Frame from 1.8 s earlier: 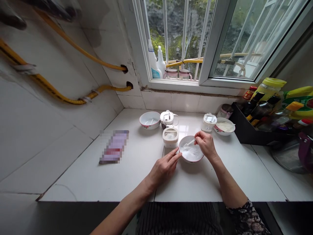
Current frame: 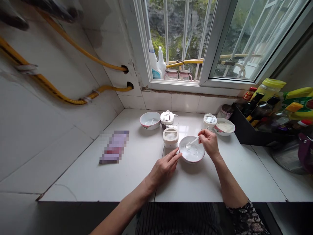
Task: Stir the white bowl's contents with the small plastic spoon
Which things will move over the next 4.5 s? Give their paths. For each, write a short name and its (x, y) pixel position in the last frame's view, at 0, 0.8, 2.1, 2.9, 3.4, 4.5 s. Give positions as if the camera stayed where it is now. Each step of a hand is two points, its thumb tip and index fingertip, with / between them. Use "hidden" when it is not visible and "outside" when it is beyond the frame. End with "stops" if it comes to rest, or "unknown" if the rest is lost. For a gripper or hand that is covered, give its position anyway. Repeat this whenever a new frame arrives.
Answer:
small white plastic spoon: (192, 142) (190, 142) (191, 144) (191, 142) (182, 130) (190, 143)
right hand: (201, 137)/(198, 137) (200, 136)/(198, 137) (198, 139)/(195, 141) (199, 137)/(198, 137) (193, 131)/(191, 130) (198, 137)/(196, 138)

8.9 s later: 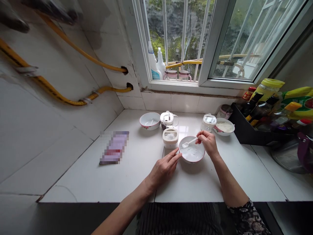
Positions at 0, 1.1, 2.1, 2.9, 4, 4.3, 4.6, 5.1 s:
small white plastic spoon: (190, 143) (191, 142) (186, 132) (189, 143) (185, 132) (179, 133) (192, 139) (191, 144)
right hand: (199, 137)/(197, 137) (200, 137)/(197, 137) (197, 132)/(194, 132) (197, 138)/(194, 139) (195, 130)/(194, 130) (189, 135)/(184, 136) (199, 135)/(196, 136) (197, 139)/(195, 141)

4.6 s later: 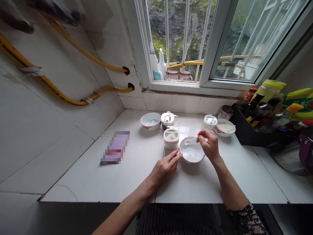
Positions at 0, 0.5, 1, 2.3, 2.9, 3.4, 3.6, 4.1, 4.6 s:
small white plastic spoon: (193, 140) (192, 145) (191, 145) (189, 134) (187, 132) (190, 144) (190, 143) (189, 146) (191, 143)
right hand: (200, 136)/(197, 137) (198, 139)/(195, 142) (199, 139)/(196, 141) (198, 132)/(197, 132) (199, 133)/(196, 133) (196, 140)/(193, 142) (199, 138)/(196, 139) (195, 141)/(192, 142) (200, 138)/(197, 139)

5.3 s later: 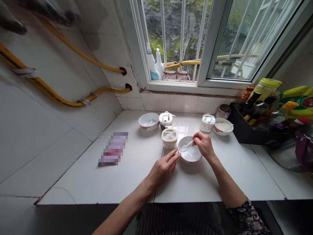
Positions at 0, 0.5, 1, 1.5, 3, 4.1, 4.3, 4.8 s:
small white plastic spoon: (188, 145) (189, 142) (179, 132) (173, 135) (170, 135) (193, 141) (192, 141) (188, 141)
right hand: (195, 139)/(192, 141) (198, 137)/(196, 137) (189, 131)/(186, 132) (184, 137)/(175, 140) (183, 135)/(174, 140) (200, 134)/(197, 136) (196, 137)/(192, 139) (194, 138)/(191, 140)

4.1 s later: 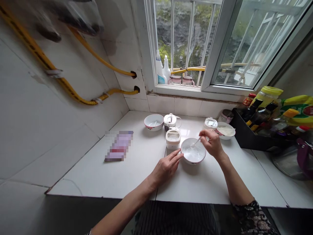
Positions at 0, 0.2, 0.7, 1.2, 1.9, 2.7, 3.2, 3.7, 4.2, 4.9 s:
small white plastic spoon: (196, 142) (194, 143) (190, 143) (191, 148) (194, 145) (197, 146) (196, 147) (194, 140) (181, 136) (195, 147)
right hand: (203, 136)/(200, 138) (198, 139)/(195, 141) (197, 140)/(194, 142) (197, 144)/(195, 148) (202, 141)/(200, 143) (203, 142)/(200, 143) (201, 143)/(199, 144) (202, 138)/(201, 138) (189, 137)/(185, 139) (200, 143)/(198, 146)

